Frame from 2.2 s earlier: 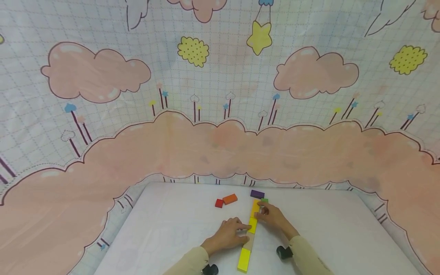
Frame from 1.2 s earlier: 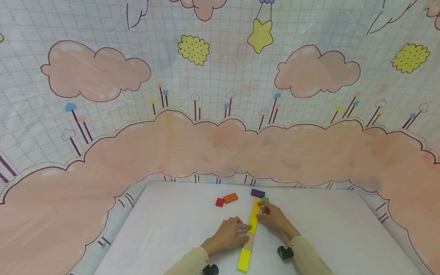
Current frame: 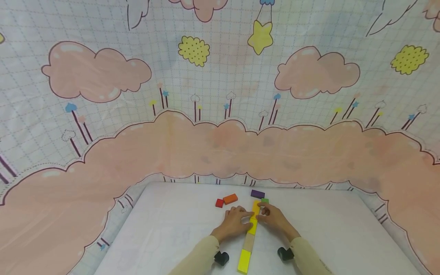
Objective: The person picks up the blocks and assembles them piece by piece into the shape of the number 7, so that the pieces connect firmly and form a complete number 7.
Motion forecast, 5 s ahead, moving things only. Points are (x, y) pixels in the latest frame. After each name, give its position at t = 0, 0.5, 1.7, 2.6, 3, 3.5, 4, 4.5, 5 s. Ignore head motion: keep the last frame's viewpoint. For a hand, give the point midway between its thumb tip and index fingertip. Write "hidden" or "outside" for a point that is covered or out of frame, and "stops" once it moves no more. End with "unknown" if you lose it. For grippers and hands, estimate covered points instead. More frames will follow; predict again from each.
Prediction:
right hand: (252, 211) (253, 210) (262, 199) (260, 197) (259, 196) (257, 196) stops

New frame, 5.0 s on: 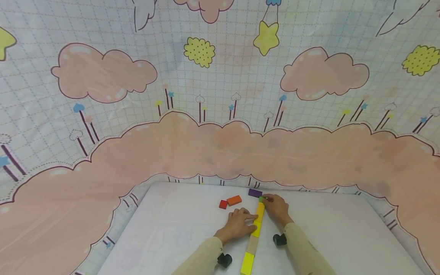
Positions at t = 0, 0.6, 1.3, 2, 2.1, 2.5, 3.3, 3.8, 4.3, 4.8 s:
left hand: (253, 222) (253, 222) (253, 222) (253, 222) (253, 222) (253, 222) (253, 222) (253, 222) (251, 218) (247, 212)

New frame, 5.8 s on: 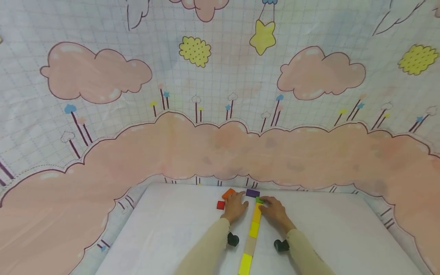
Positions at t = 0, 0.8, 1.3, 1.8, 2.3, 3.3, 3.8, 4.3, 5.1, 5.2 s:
purple rectangular block: (252, 193) (249, 194) (248, 195) (246, 200) stops

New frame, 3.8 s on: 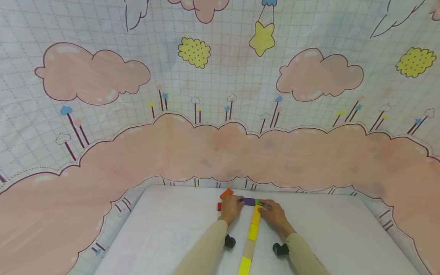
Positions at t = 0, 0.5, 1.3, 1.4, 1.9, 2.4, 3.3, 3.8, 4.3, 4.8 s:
left hand: (239, 199) (239, 200) (237, 203) (238, 203) (230, 200) (217, 197) stops

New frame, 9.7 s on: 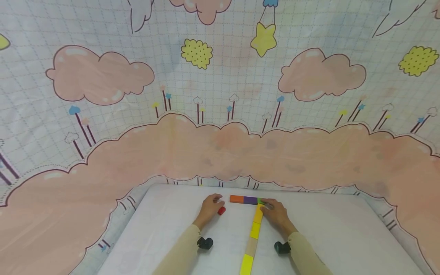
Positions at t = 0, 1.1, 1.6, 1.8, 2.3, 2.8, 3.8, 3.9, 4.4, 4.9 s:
small red cube: (221, 210) (221, 209) (220, 209) (221, 209) (221, 208) (222, 205) (222, 201) (222, 201) (223, 199) (225, 198)
left hand: (219, 199) (215, 211) (215, 212) (215, 211) (215, 209) (215, 206) (216, 200) (216, 200) stops

